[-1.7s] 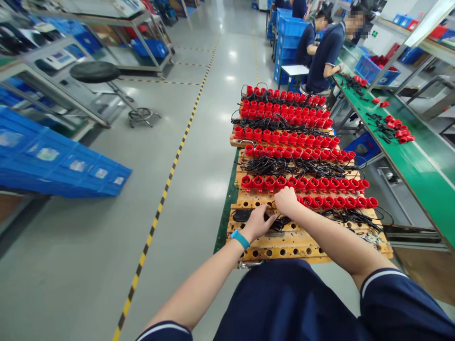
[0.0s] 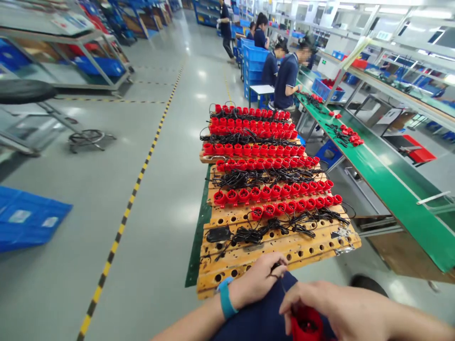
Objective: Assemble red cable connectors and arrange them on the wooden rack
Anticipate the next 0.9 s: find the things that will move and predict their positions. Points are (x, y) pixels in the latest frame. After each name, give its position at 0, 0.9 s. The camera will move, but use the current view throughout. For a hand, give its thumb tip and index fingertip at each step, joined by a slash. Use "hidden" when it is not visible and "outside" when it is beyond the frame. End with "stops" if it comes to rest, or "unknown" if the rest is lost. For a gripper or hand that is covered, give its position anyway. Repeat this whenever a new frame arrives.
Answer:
red connector with black cable: (307, 324) (239, 216)
left hand: (283, 269)/(287, 268) (218, 239)/(230, 230)
right hand: outside/(280, 327) (240, 220)/(236, 219)

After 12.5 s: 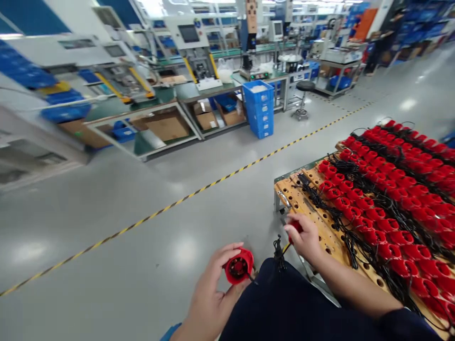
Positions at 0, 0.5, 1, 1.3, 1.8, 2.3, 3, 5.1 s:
red connector with black cable: (239, 266) (254, 159) (309, 127) (321, 164) (314, 180) (313, 178) (315, 178) hidden
red connector with black cable: (295, 228) (296, 218) (297, 209) (289, 203) hidden hidden hidden (308, 171)
left hand: (241, 270)/(239, 252) (251, 175)/(261, 164) (304, 134)/(311, 132) (316, 168)/(321, 173) (308, 183)/(318, 187) (303, 177)/(300, 179) (288, 180)/(288, 183) (278, 190)/(294, 189)

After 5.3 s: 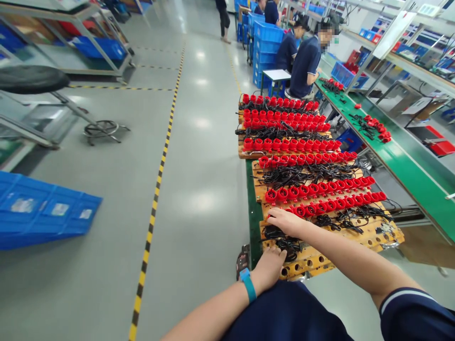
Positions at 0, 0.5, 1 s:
left hand: (281, 269)/(286, 256) (287, 255)/(293, 254) (274, 230)/(276, 217)
right hand: (273, 223)/(270, 225) (279, 220)/(269, 214) (282, 272)/(285, 252)

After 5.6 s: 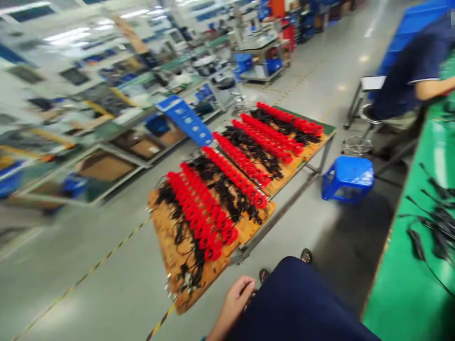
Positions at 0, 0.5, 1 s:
left hand: (254, 284)/(254, 289) (250, 278)/(251, 281) outside/(154, 310)

